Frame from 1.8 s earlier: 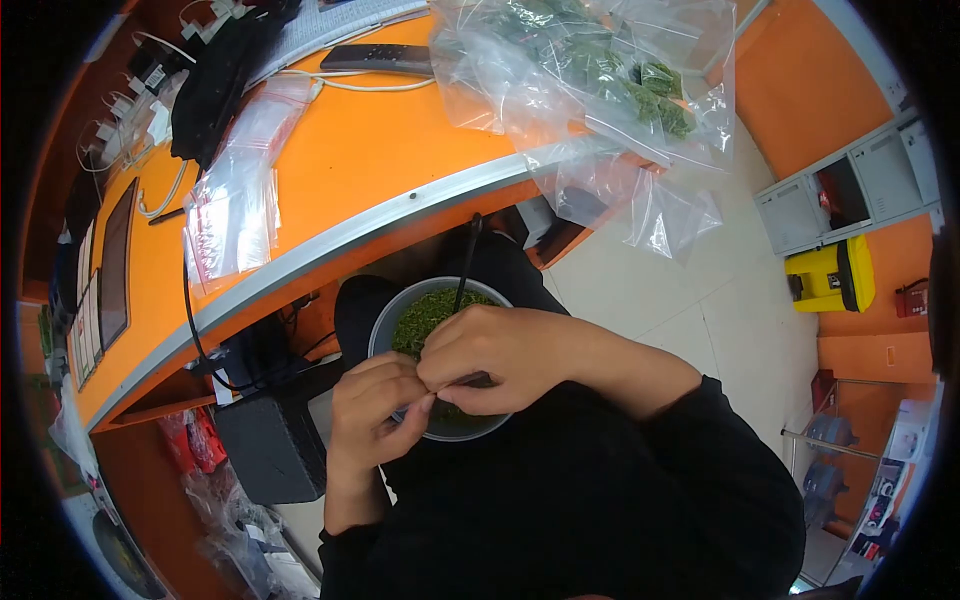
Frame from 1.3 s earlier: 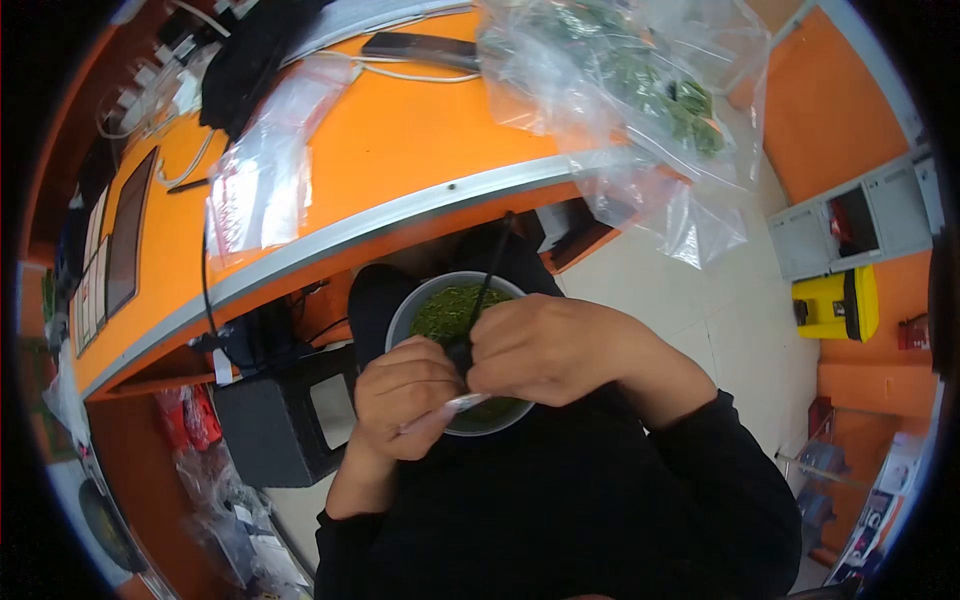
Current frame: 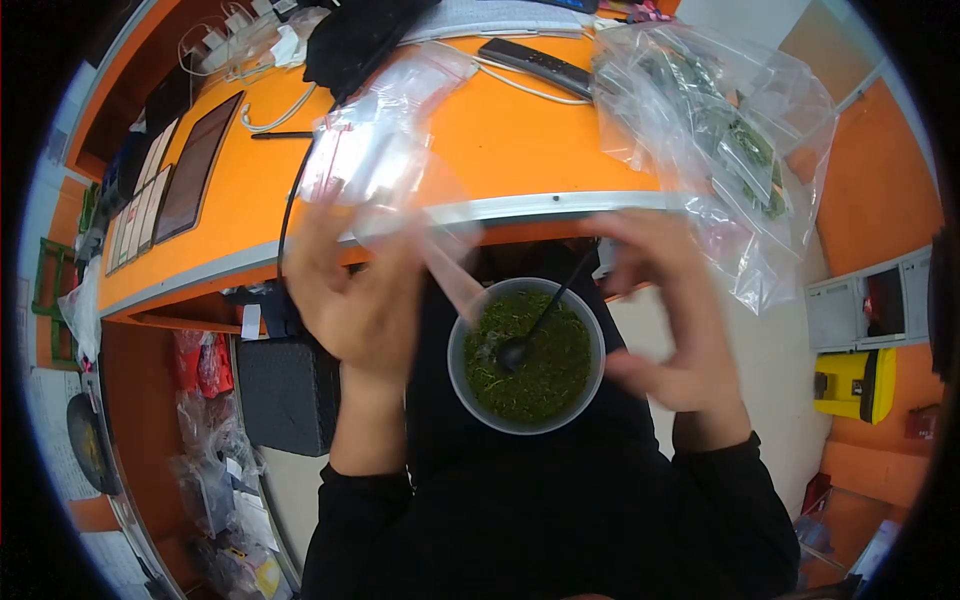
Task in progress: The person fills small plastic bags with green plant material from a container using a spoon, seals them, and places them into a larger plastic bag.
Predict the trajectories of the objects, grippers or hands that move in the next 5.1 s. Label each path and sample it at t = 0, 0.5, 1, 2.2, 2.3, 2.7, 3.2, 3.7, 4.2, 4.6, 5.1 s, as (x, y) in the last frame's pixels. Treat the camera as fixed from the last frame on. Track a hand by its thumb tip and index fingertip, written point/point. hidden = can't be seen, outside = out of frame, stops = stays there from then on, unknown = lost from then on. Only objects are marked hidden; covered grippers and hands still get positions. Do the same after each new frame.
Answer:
black long-handled spoon: (549, 310) (549, 310) (549, 310) (549, 310) (549, 310) (549, 310) (549, 310) (549, 310) (559, 323) (603, 329) (603, 329)
small clear zip bag: (427, 240) (511, 321) (494, 318) (541, 320) (535, 323) (535, 346) (511, 333) (449, 331) (451, 341) (508, 353) (502, 430)
left hand: (423, 239)/(415, 217) (504, 374)/(500, 360) (511, 356)/(503, 354) (546, 346)/(551, 264) (549, 350)/(546, 254) (551, 377)/(572, 288) (531, 362)/(544, 301) (451, 325)/(462, 262) (400, 310)/(444, 264) (531, 375)/(515, 305) (470, 394)/(486, 398)
right hand: (599, 364)/(606, 233) (557, 321)/(552, 322) (560, 291)/(582, 263) (564, 332)/(571, 329) (570, 332)/(564, 316) (568, 361)/(553, 360) (554, 359)/(526, 340) (618, 275)/(624, 252) (588, 294)/(582, 263) (579, 348)/(572, 311) (547, 421)/(548, 408)

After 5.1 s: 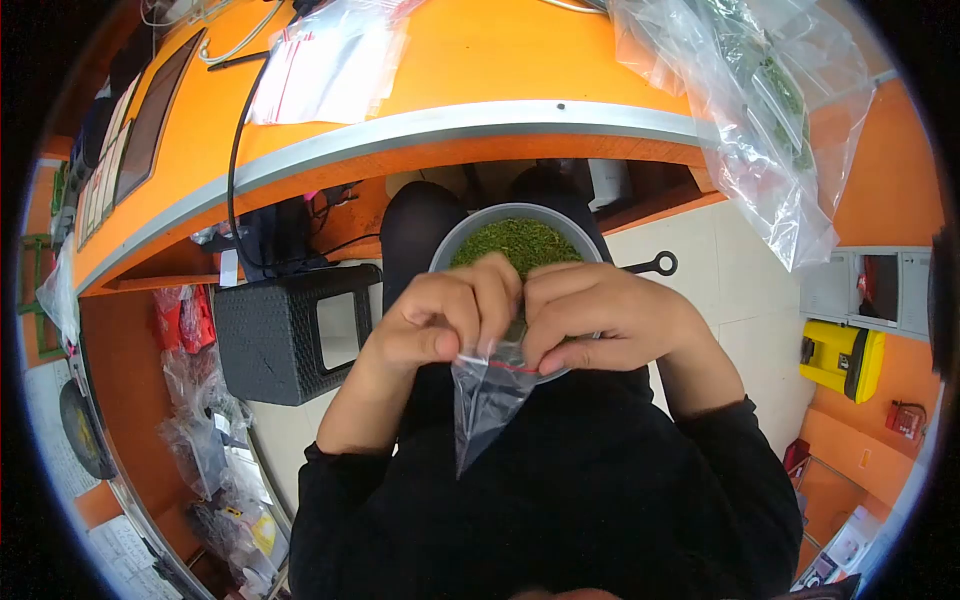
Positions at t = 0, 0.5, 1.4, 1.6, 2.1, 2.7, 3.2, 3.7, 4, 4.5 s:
black long-handled spoon: (622, 270) (622, 270) (622, 270) (569, 302) (545, 322) (552, 295) (560, 291) (566, 312) (549, 337) (579, 286)
small clear zip bag: (490, 393) (486, 377) (408, 266) (388, 262) (391, 272) (415, 272) (427, 270) (434, 271) (434, 276) (426, 271)
left hand: (450, 349)/(470, 350) (493, 318)/(497, 325) (455, 303)/(426, 217) (416, 259)/(412, 199) (384, 249)/(403, 202) (418, 249)/(435, 207) (442, 248)/(450, 211) (455, 255)/(460, 219) (456, 260)/(464, 220) (449, 262)/(451, 219)
right hand: (547, 381)/(548, 365) (543, 372)/(523, 367) (664, 267)/(649, 212) (664, 280)/(601, 258) (598, 391)/(568, 365) (577, 359)/(583, 340) (582, 348)/(580, 325) (607, 316)/(594, 309) (606, 314)/(588, 300) (668, 224)/(650, 214)

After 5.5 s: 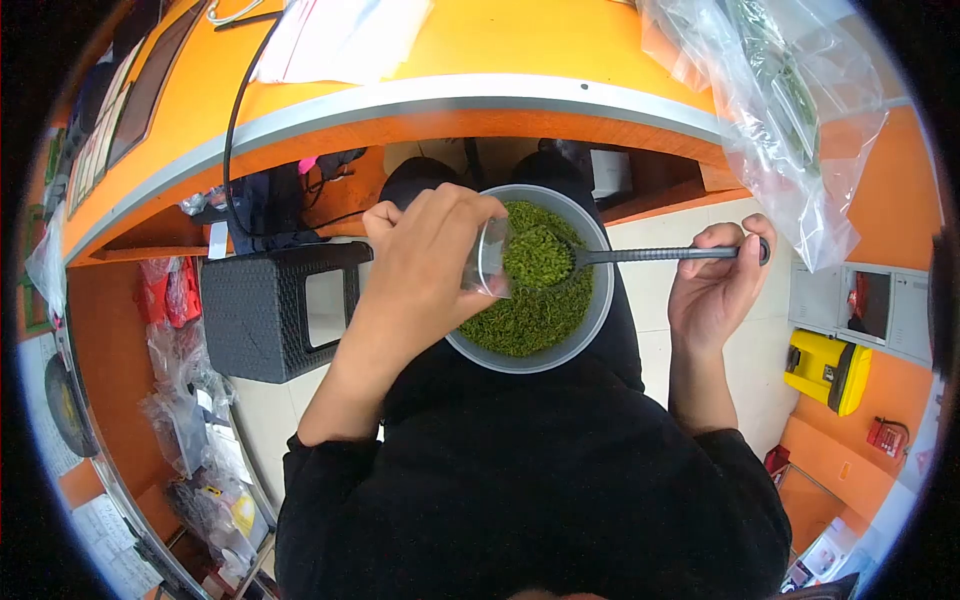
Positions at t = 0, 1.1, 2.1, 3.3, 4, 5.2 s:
black long-handled spoon: (630, 255) (655, 254) (586, 268) (580, 210) stops
small clear zip bag: (486, 258) (533, 267) (438, 216) (557, 309) (569, 307) (814, 101)
left hand: (493, 274)/(498, 219) (540, 282)/(539, 230) (403, 188)/(452, 161) (553, 304)/(550, 298) (567, 325)/(568, 297) (556, 240)/(555, 235)
right hand: (765, 241)/(750, 217) (802, 255)/(813, 174) (631, 235)/(633, 199) (568, 313)/(587, 308) (669, 295)/(658, 286) (592, 217)/(573, 185)

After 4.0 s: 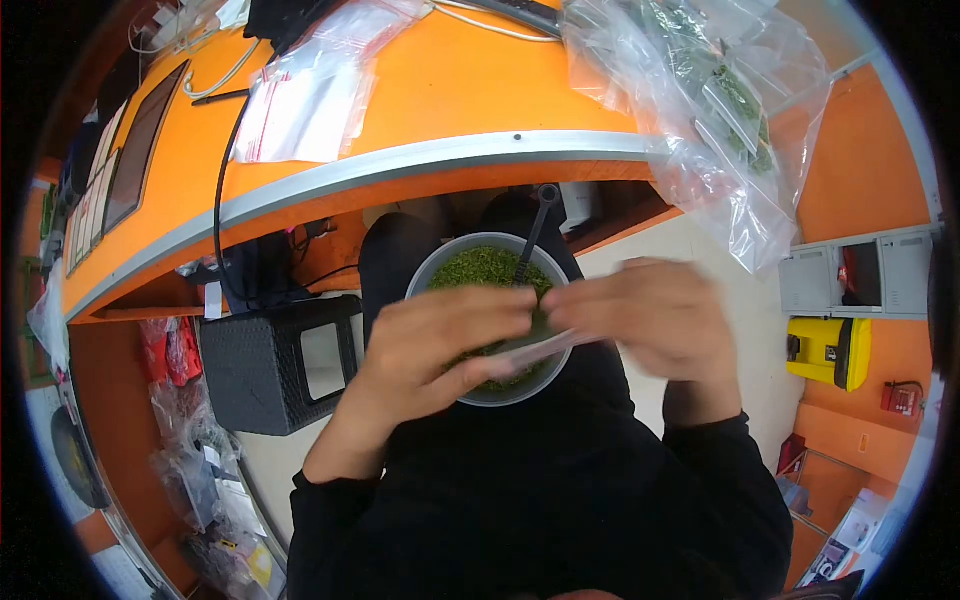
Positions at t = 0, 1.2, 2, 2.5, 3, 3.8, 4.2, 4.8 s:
small clear zip bag: (533, 342) (751, 97) stops
small clear zip bag: hidden (510, 277) (490, 295) (481, 292) (491, 298) (492, 356) (480, 293) (501, 288)
left hand: (514, 361)/(514, 337) (497, 288)/(491, 286) (495, 335)/(488, 331) (481, 315)/(470, 324) (530, 331)/(496, 230) (459, 359)/(490, 342) (477, 327)/(479, 253) (479, 334)/(457, 292)
right hand: (601, 323)/(590, 317) (522, 265)/(502, 241) (498, 331)/(516, 309) (513, 305)/(522, 291) (532, 287)/(530, 267) (516, 363)/(509, 351) (518, 298)/(490, 283) (547, 256)/(523, 245)

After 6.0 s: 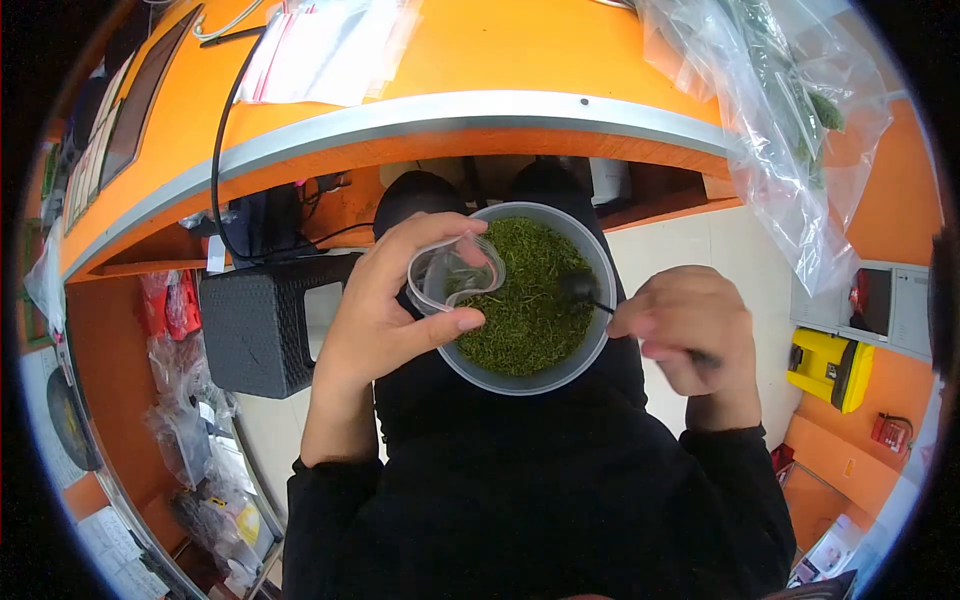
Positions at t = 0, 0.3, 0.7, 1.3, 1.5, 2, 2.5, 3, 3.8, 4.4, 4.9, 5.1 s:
black long-handled spoon: (612, 312) (595, 338) (570, 358) (576, 320) (605, 284) (625, 283) (658, 289) (682, 356) (683, 304) (710, 290) (642, 281) (642, 281)
small clear zip bag: (454, 273) (453, 261) (470, 274) (465, 270) (437, 264) (435, 274) (502, 292) (531, 291) (517, 294) (457, 265) (490, 266) (567, 318)
left hand: (486, 322)/(477, 225) (483, 293)/(474, 218) (501, 311)/(496, 237) (491, 301)/(489, 239) (465, 289)/(463, 225) (465, 305)/(451, 228) (524, 333)/(521, 238) (548, 321)/(561, 238) (542, 327)/(547, 236) (454, 270)/(476, 204) (523, 291)/(503, 216) (585, 359)/(581, 291)
right hand: (623, 345)/(612, 329) (591, 353)/(582, 336) (584, 378)/(582, 377) (635, 288)/(638, 256) (691, 235)/(684, 214) (716, 233)/(706, 208) (775, 276)/(779, 245) (729, 367)/(747, 253) (811, 305)/(823, 253) (819, 287)/(832, 258) (696, 255)/(705, 234) (629, 325)/(643, 318)

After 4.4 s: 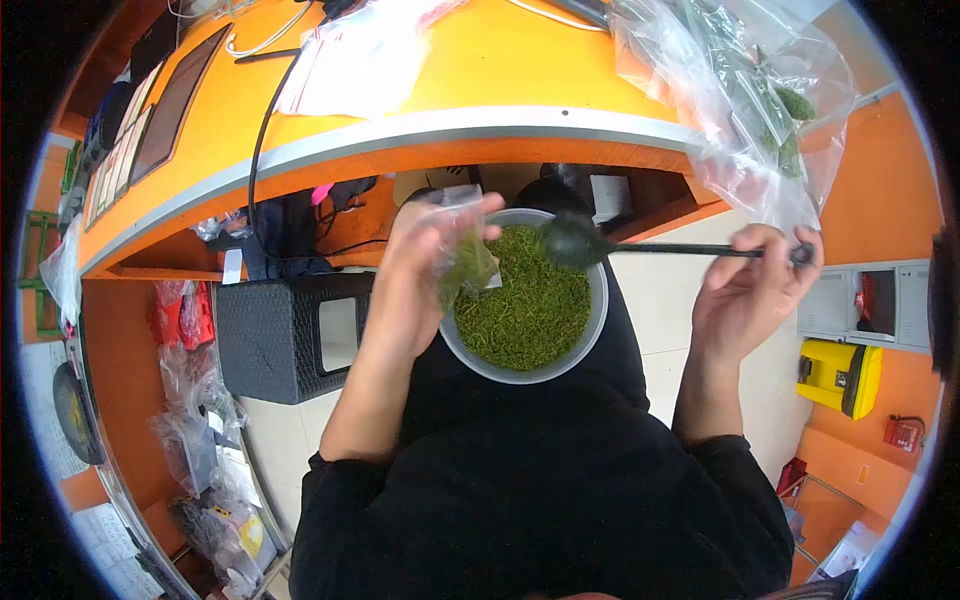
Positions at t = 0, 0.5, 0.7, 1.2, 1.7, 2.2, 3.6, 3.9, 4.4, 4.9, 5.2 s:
black long-handled spoon: (672, 249) (616, 253) (616, 253) (616, 253) (616, 253) (616, 253) (616, 253) (616, 253) hidden hidden hidden
small clear zip bag: (461, 244) (488, 245) (553, 285) (571, 314) (566, 335) (569, 325) hidden hidden hidden hidden hidden
small clear zip bag: hidden hidden hidden hidden hidden hidden (343, 27) (543, 235) (542, 231) (535, 253) (544, 246)
left hand: (457, 245)/(476, 197) (515, 265)/(498, 206) (571, 322)/(564, 264) (539, 302)/(552, 300) (560, 331)/(555, 328) (551, 318)/(550, 316) (344, 57)/(330, 53) (594, 264)/(564, 191) (522, 287)/(523, 277) (544, 317)/(535, 298) (514, 285)/(506, 281)
right hand: (782, 245)/(792, 218) (668, 234)/(672, 212) (607, 290)/(619, 283) (597, 322)/(612, 312) (578, 338)/(596, 333) (591, 326)/(598, 320) (847, 279)/(850, 228) (585, 262)/(577, 226) (595, 208)/(596, 193) (553, 308)/(563, 291) (567, 267)/(583, 260)

